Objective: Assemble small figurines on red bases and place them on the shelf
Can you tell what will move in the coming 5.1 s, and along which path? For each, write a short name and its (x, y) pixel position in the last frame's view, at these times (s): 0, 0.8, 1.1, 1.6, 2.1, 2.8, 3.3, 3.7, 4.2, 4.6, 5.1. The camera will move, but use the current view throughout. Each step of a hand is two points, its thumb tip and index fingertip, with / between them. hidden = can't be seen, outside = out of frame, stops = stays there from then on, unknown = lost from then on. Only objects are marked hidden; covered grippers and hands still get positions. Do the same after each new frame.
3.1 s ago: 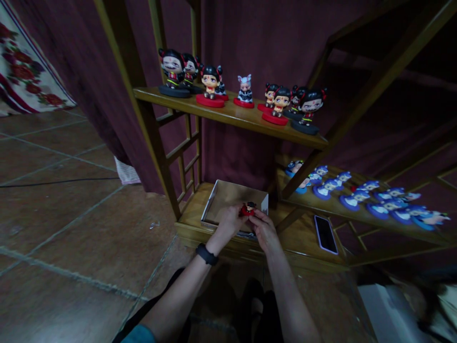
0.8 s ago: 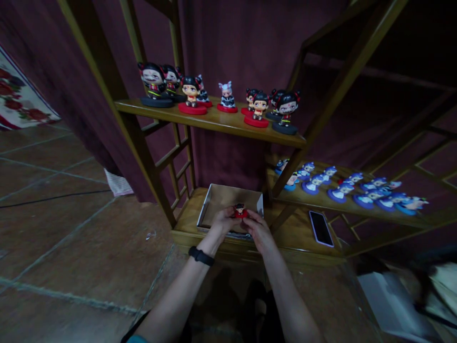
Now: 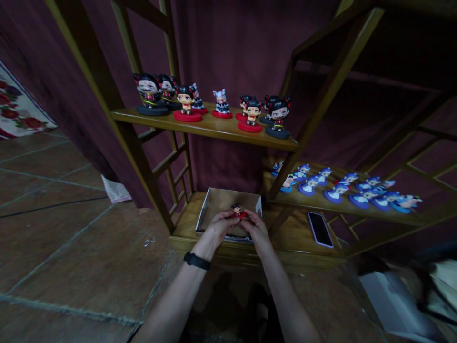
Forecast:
small black-haired figurine with red base: (238, 212) (241, 215) (240, 216) (238, 220) (239, 221) (242, 220) (239, 218) stops

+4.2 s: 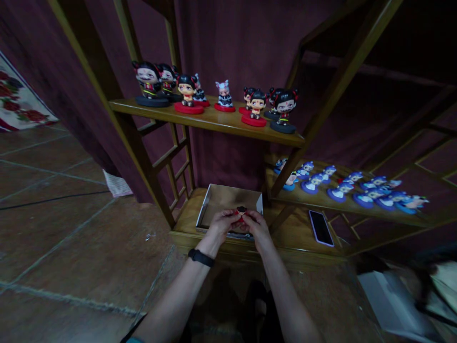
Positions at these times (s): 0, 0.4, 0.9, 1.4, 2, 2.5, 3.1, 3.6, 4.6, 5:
left hand: (244, 216)/(241, 213) (244, 217)/(240, 214) (244, 216)/(242, 212) (246, 220)/(242, 209) (245, 216)/(244, 212) (238, 214)/(238, 203) (240, 214)/(239, 203) (238, 214)/(236, 199) (242, 222)/(248, 210) (244, 222)/(249, 211)
right hand: (243, 215)/(244, 214) (242, 216)/(244, 216) (244, 215)/(245, 214) (244, 216)/(246, 214) (244, 216)/(245, 212) (242, 216)/(243, 208) (242, 217)/(243, 210) (241, 217)/(242, 208) (241, 224)/(243, 213) (240, 224)/(243, 215)

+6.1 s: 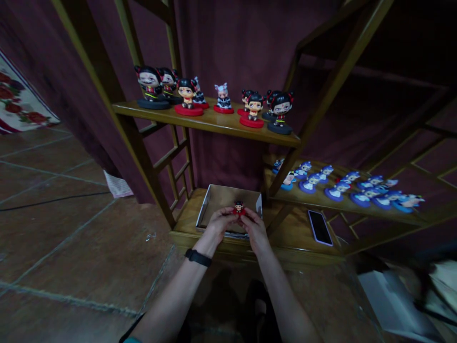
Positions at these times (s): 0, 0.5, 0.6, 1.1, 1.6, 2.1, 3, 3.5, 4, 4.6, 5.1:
small black-haired figurine with red base: (239, 209) (239, 208) (239, 209) (236, 216) (241, 240) (240, 285) (257, 247) (252, 228) (245, 224) stops
left hand: (240, 216)/(236, 211) (244, 218)/(241, 208) (244, 219)/(242, 209) (241, 225)/(236, 211) (250, 254)/(241, 243) (242, 295)/(245, 274) (248, 252)/(253, 243) (244, 234)/(250, 224) unknown
right hand: (242, 216)/(244, 209) (244, 217)/(246, 207) (244, 217)/(246, 208) (243, 221)/(242, 212) (251, 249)/(249, 239) (248, 297)/(249, 276) (254, 251)/(257, 238) (250, 232)/(253, 221) (249, 229)/(251, 220) stops

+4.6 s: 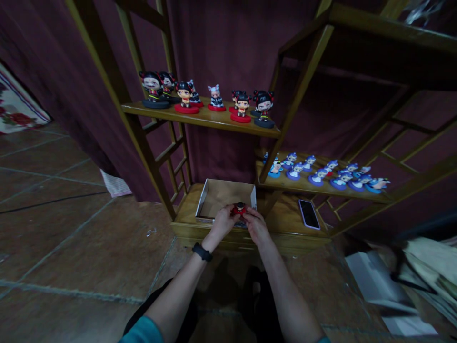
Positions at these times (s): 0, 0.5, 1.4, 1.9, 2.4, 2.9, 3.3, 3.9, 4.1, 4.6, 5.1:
left hand: (239, 216)/(241, 209) (241, 213)/(240, 206) (239, 213)/(236, 209) (237, 212)/(235, 208) (234, 204)/(235, 208) (236, 205)/(236, 208) (236, 207)/(236, 208) (238, 209)/(238, 207) (238, 211)/(238, 207) stops
right hand: (243, 214)/(243, 208) (242, 214)/(243, 208) (245, 206)/(243, 208) (246, 206)/(242, 208) (245, 206)/(241, 207) (244, 207)/(241, 208) (245, 206)/(241, 208) (241, 209)/(240, 208) stops

